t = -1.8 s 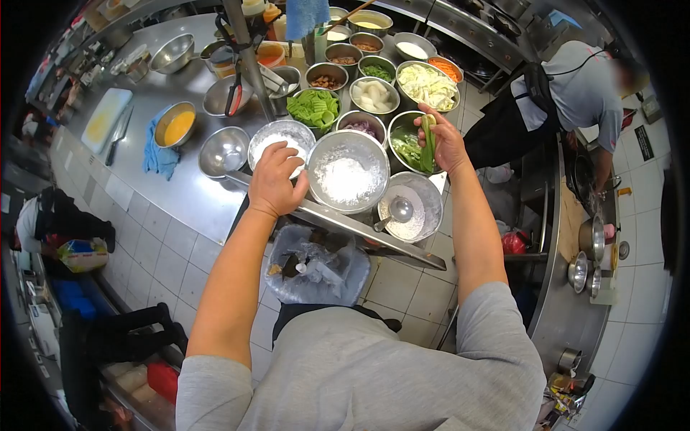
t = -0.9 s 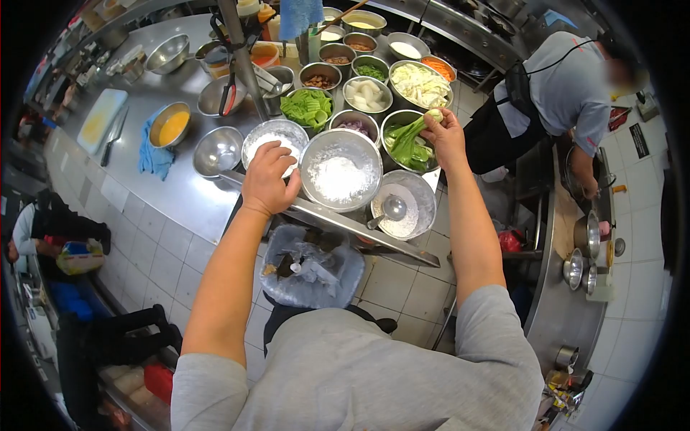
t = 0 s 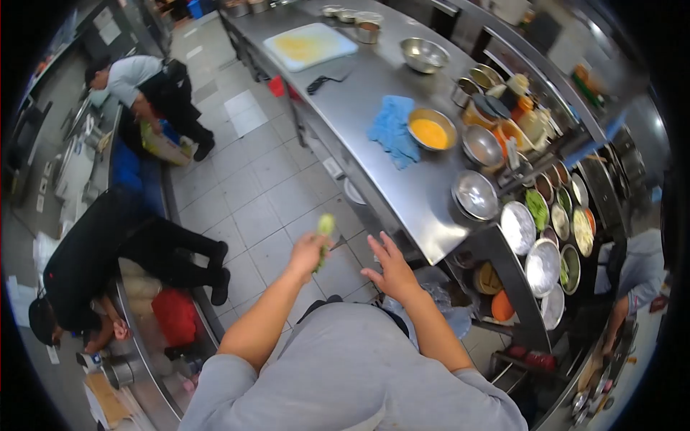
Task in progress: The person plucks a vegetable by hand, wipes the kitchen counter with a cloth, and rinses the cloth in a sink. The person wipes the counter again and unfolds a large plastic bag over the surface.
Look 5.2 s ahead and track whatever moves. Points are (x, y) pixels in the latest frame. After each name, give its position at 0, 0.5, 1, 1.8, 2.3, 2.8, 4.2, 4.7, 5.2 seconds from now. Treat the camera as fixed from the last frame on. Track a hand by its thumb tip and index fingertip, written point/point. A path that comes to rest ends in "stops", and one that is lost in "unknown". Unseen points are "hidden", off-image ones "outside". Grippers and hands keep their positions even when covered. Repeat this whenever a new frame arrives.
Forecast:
green bok choy: (323, 235) (265, 146) (282, 70) (287, 32) (283, 27) (288, 26) (305, 47) (323, 73) (346, 153)
left hand: (329, 236)/(333, 235) (269, 150)/(266, 141) (281, 66)/(285, 68) (284, 28)/(291, 29) (283, 26)/(285, 22) (285, 24)/(290, 23) (296, 48)/(314, 42) (322, 71)/(323, 79) (352, 144)/(349, 152)
right hand: (368, 270)/(375, 238) (345, 194)/(345, 186) (303, 65)/(303, 65) (291, 29)/(295, 28) (287, 26)/(291, 27) (289, 25)/(298, 23) (315, 39)/(321, 44) (333, 63)/(338, 72) (367, 148)/(350, 154)

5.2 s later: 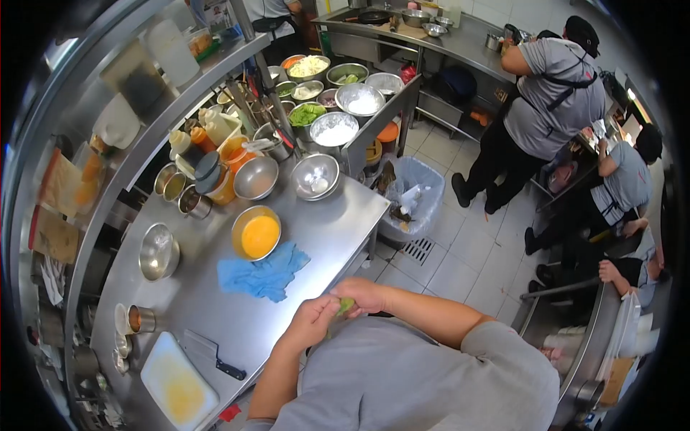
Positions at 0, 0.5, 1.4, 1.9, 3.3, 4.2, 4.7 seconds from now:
green bok choy: (344, 307) (461, 209) hidden hidden hidden hidden hidden
blue cloth: (262, 276) (262, 276) (262, 276) (309, 281) (254, 318) outside outside
left hand: (334, 303)/(339, 305) (263, 247)/(268, 239) (253, 317)/(240, 312) (304, 292)/(303, 296) (249, 328)/(236, 319) outside outside
right hand: (330, 288)/(342, 302) (460, 209)/(465, 201) (440, 326)/(444, 324) (367, 268)/(368, 260) (391, 306)/(394, 303) (270, 415)/(269, 409) outside

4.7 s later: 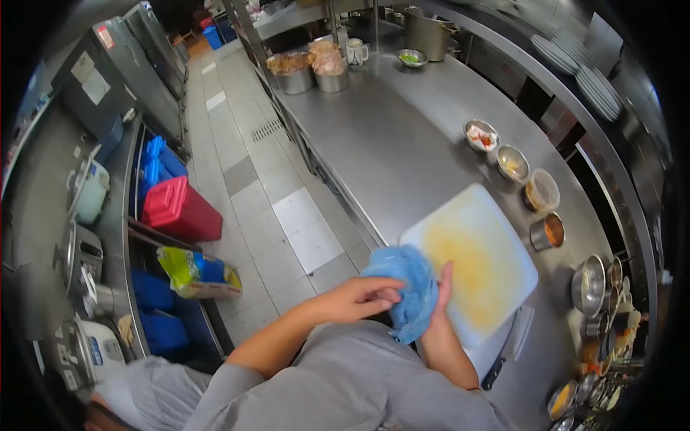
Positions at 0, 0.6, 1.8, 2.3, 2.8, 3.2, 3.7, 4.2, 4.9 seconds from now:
blue cloth: (405, 287) (428, 126) (428, 185) (408, 213) (404, 221) (402, 219) (413, 225) (425, 129) (410, 220)
white patterned mug: (356, 53) (356, 53) (356, 53) (375, 47) (383, 39) (388, 32) stops
small steel bowl of chopped greens: (411, 58) (411, 58) (411, 58) (411, 58) (415, 66) (418, 73) (459, 168) stops
left hand: (384, 305)/(399, 290) (238, 262)/(234, 259) (329, 43)/(332, 26) (375, 43)/(377, 34) (398, 44)/(395, 48) (412, 63)/(409, 67) (398, 128)/(407, 124) (394, 88)/(398, 81) (376, 153)/(370, 158)
right hand: (453, 259)/(408, 251) (420, 109)/(430, 104) (406, 148)/(421, 146) (382, 158)/(398, 159) (384, 159)/(400, 159) (385, 159)/(401, 159) (389, 161)/(401, 171) (383, 160)/(393, 163) (376, 152)/(395, 155)

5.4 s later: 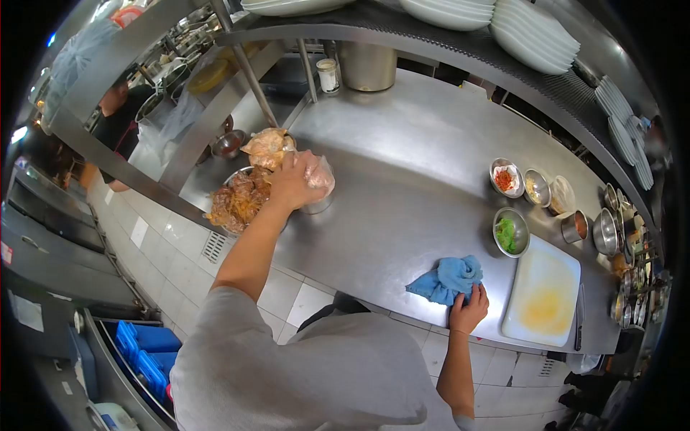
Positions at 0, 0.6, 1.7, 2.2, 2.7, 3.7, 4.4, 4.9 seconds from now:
blue cloth: (448, 280) (448, 280) (448, 280) (448, 280) (448, 280) (448, 280) (448, 280) (429, 311)
steel container of wrapped pink meat: (314, 181) (356, 203) (470, 267) hidden hidden (475, 267) (480, 257) (473, 252)
steel container of wrapped pale orange meat: (270, 148) (270, 148) hidden hidden hidden (424, 213) (511, 180) (511, 180)
left hand: (322, 188)/(306, 148) (370, 216)/(366, 178) (302, 154)/(307, 138) unknown

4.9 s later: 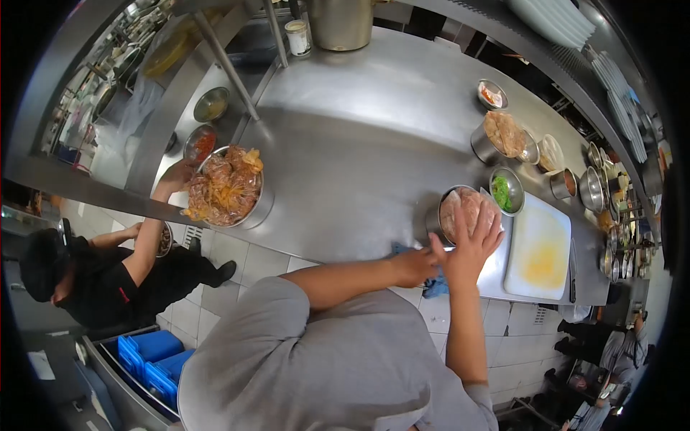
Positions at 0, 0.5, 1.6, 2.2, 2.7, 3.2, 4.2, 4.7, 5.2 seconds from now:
blue cloth: (423, 272) (306, 114) (407, 156) (412, 231) (454, 278) (454, 271) (454, 271) (422, 259) (264, 193)
steel container of wrapped pink meat: (466, 215) (483, 210) (500, 223) stops
large steel pot of wrapped brown meat: (229, 187) (229, 187) (229, 187) (229, 187) (229, 187) (228, 193) (285, 181) (472, 166) (472, 166)
left hand: (421, 275)/(428, 268) (300, 110)/(292, 106) (392, 161)/(392, 147) (425, 253)/(415, 228) (344, 250)/(339, 235) (246, 186)/(224, 170) (267, 205)/(256, 213) (441, 290)/(449, 266) (260, 194)/(253, 178)
right hand: (443, 237)/(454, 210) (464, 206)/(483, 182) (479, 211)/(503, 195) (458, 343)/(479, 336) (432, 305)/(451, 283) (423, 300)/(441, 277) (423, 305)/(445, 278) (463, 281)/(442, 263) (443, 262)/(451, 251)

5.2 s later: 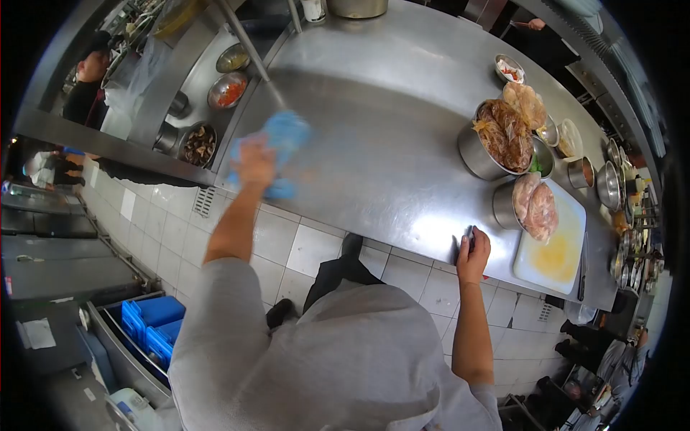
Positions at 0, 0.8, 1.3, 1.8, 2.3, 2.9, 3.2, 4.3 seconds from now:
blue cloth: (275, 151) (426, 237) (508, 294) (339, 148) (456, 211) (509, 291) (544, 313) (590, 294)
left hand: (271, 151)/(263, 134) (441, 250)/(414, 237) (510, 289)/(520, 260) (347, 157)/(344, 129) (457, 231)/(474, 215) (511, 307)/(523, 303) (556, 321)/(564, 312) (600, 304)/(596, 291)
right hand: (466, 236)/(474, 225) (478, 284)/(488, 273) (468, 340)/(479, 335) (412, 346)/(415, 347) (416, 340)/(421, 344) (449, 362)/(445, 364) (439, 371)/(434, 373) (606, 306)/(594, 303)

